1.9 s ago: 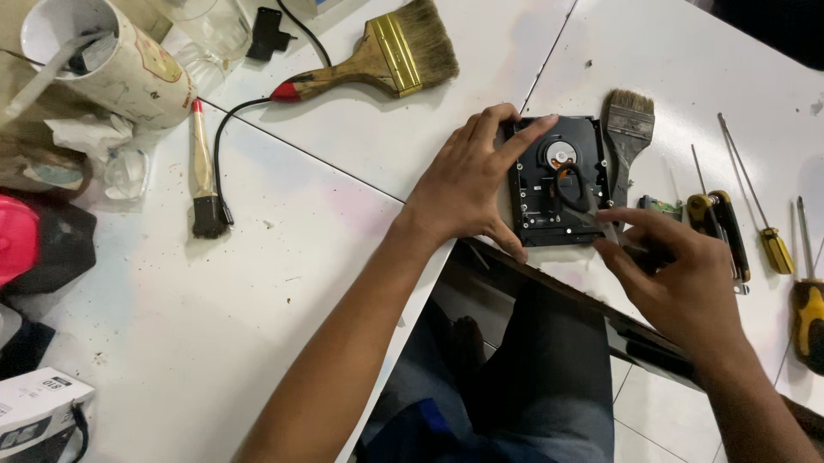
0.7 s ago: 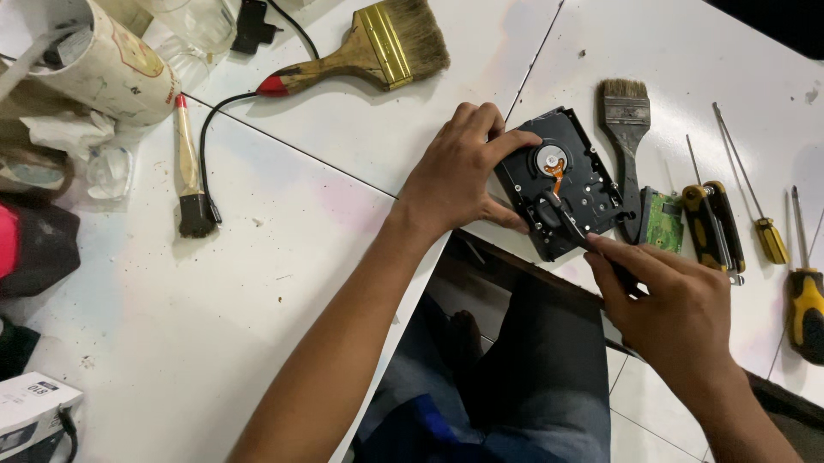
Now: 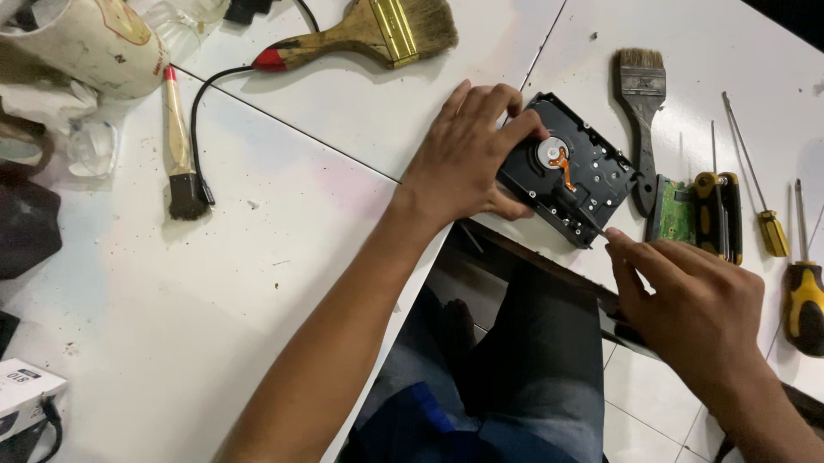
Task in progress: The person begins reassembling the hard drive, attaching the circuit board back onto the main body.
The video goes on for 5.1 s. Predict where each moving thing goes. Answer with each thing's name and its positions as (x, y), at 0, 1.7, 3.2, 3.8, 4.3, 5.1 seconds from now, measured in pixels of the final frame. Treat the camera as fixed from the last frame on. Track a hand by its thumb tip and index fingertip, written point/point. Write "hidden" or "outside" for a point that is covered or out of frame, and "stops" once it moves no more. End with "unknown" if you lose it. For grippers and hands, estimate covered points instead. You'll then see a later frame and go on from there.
hard drive: (566, 170) (576, 171) (559, 182) (577, 192) (603, 136) (591, 156)
black-handled scissors: (605, 237) outside outside stops
yellow and black folding hex key set: (718, 219) (718, 219) (788, 217) stops
left hand: (524, 218)/(536, 132) (558, 235)/(561, 163) (552, 285)/(590, 150) (562, 256)/(593, 178) (570, 172)/(540, 144) (568, 136)/(547, 110)
right hand: (620, 238)/(607, 241) outside (746, 218)/(774, 191) (583, 257)/(602, 200) (616, 149)/(653, 105) (629, 152)/(651, 102)

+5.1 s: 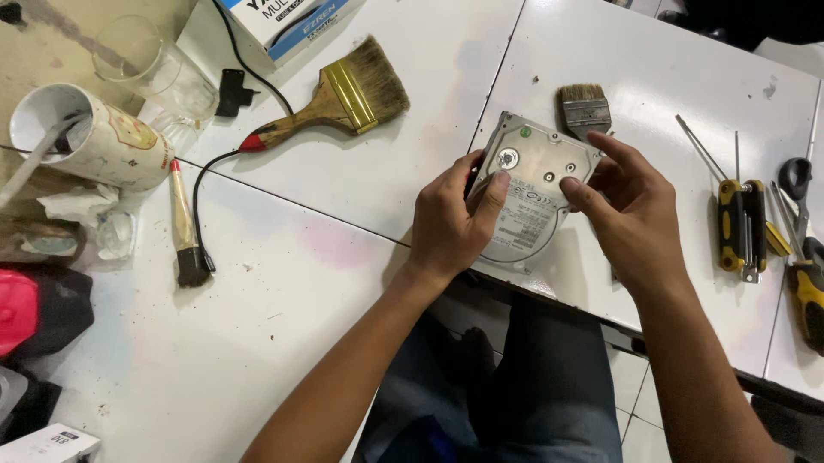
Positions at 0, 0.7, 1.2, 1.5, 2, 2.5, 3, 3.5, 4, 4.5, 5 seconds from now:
hard drive: (533, 190) (552, 187) (567, 201) (546, 197) (535, 197) (530, 208) stops
left hand: (502, 178)/(488, 155) (504, 183)/(504, 154) (519, 203)/(516, 152) (513, 227)/(526, 204) (504, 250)/(522, 216) (497, 201)/(526, 183) (500, 201)/(520, 191) (516, 215)/(518, 209) (502, 210)/(514, 207) (498, 207)/(509, 206) (498, 205)/(505, 203)
right hand: (566, 183)/(582, 135) (592, 200)/(622, 159) (594, 216)/(629, 218) (587, 238)/(594, 248) (573, 253)/(591, 269) (519, 230)/(522, 210) (536, 220)/(535, 215) (535, 226)/(531, 222) (537, 242)/(525, 222) (519, 230)/(522, 216) (525, 234)/(531, 220)

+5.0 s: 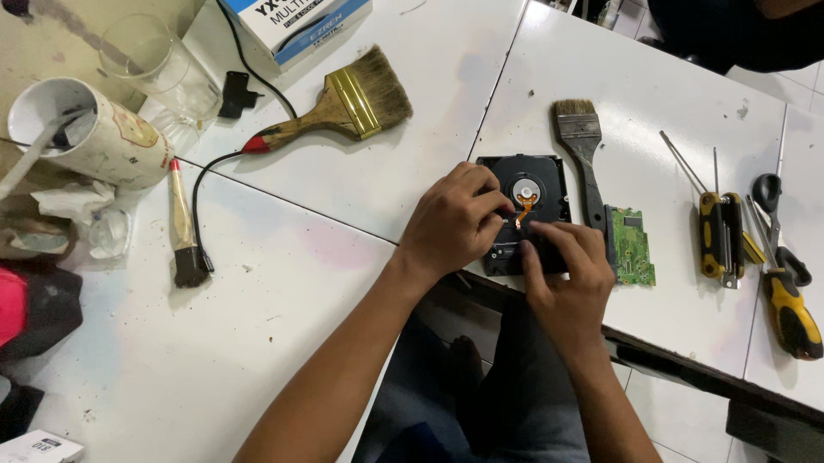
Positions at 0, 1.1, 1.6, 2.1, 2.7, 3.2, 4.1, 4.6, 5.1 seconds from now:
hard drive: (524, 215) (516, 206) (517, 205) (520, 202) (521, 204) (518, 203) (522, 162) (514, 181) (515, 187)
left hand: (498, 210)/(505, 209) (493, 209)/(518, 173) (518, 292)/(528, 164) (520, 285)/(525, 160) (515, 285)/(521, 160) (510, 279)/(522, 159) (499, 187)/(479, 141) (501, 183)/(471, 159) (496, 190)/(475, 183)
right hand: (524, 239)/(530, 226) (518, 213)/(519, 211) (524, 213)/(527, 208) (526, 209)/(526, 207) (524, 216)/(522, 210) (524, 223)/(520, 212) (550, 142)/(551, 105) (606, 154)/(607, 138) (608, 150)/(604, 145)

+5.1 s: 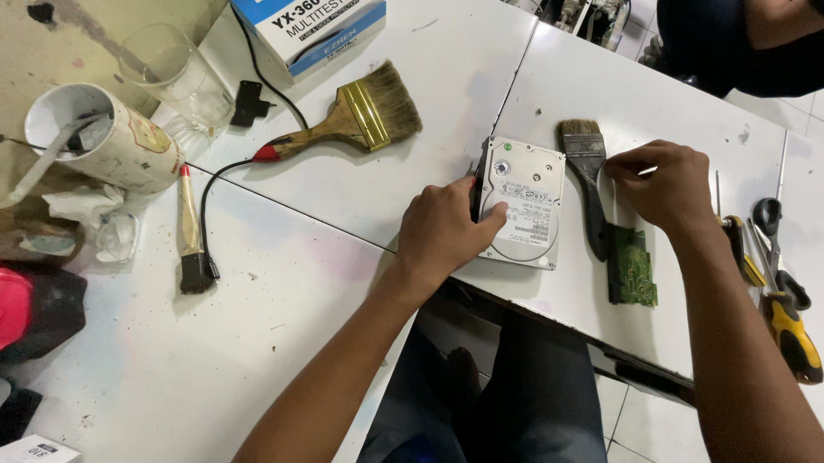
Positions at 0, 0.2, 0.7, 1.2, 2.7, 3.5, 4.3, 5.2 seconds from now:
dark gray paintbrush: (586, 170) (586, 170) (586, 170) (586, 170) (638, 153) (628, 158) (621, 162) (621, 162)
left hand: (502, 206)/(481, 197) (502, 206)/(478, 200) (509, 208)/(476, 200) (509, 204)/(473, 184) (508, 207)/(477, 185) (507, 207)/(475, 184) stops
right hand: (611, 169)/(607, 164) (615, 173)/(609, 168) (647, 192)/(654, 198) (597, 239)/(624, 222) (668, 197)/(677, 175) (649, 213)/(674, 202) (616, 281)/(636, 269) (652, 277)/(651, 264)

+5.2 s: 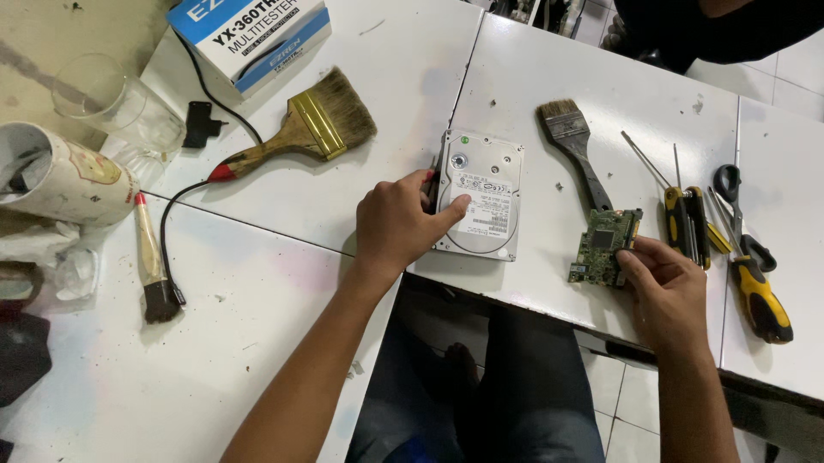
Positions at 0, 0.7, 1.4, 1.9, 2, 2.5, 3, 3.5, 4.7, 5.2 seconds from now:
hard drive: (479, 194) (479, 198) (479, 197) (479, 197) (480, 196) (480, 197) (480, 200) (478, 202) (473, 206) (469, 209)
dark gray paintbrush: (573, 144) (573, 144) (573, 144) (573, 144) (573, 144) (573, 144) (573, 144) (578, 142) (523, 124) (535, 206)
green circuit board: (605, 247) (603, 245) (601, 248) (611, 246) (620, 250) (584, 262) (577, 261) stops
left hand: (466, 201)/(434, 176) (463, 200)/(435, 176) (463, 200)/(435, 177) (464, 200)/(435, 176) (463, 200)/(436, 177) (464, 199)/(436, 177) (466, 203)/(435, 179) (475, 215)/(439, 178) (439, 185)/(438, 182) (441, 188)/(439, 185)
right hand: (620, 254)/(619, 241) (616, 256)/(617, 242) (615, 257)/(615, 239) (624, 259)/(626, 239) (615, 267)/(621, 249) (602, 293)/(593, 273) (621, 271)/(622, 251) (596, 186)/(608, 177) (570, 123)/(571, 115) (606, 167)/(605, 171)

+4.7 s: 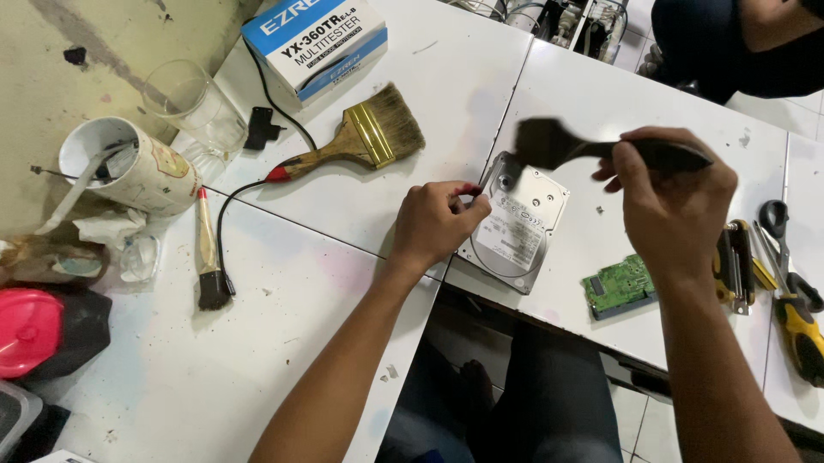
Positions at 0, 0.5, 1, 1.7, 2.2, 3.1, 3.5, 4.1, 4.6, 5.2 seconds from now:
hard drive: (515, 223) (511, 225) (511, 225) (513, 222) (516, 218) (515, 223) (514, 224) (510, 225) (515, 218) (508, 201)
dark gray paintbrush: (579, 147) (583, 227) (610, 230) (597, 290) (570, 293) (539, 304) (541, 243) (568, 192) (600, 145) (584, 139)
left hand: (484, 199)/(481, 197) (486, 203)/(482, 200) (487, 201)/(480, 200) (488, 198)/(480, 196) (489, 200)/(478, 195) (474, 190)/(473, 204) (475, 190)/(461, 214) (472, 193)/(475, 201) (502, 235)/(481, 193) (483, 230)/(474, 181)
right hand: (623, 149)/(624, 141) (654, 194)/(653, 197) (673, 216)/(669, 217) (661, 259)/(656, 282) (639, 260)/(616, 278) (604, 266)/(580, 285) (605, 226)/(585, 243) (642, 178)/(623, 188) (617, 191)/(595, 170) (545, 210)/(546, 176)

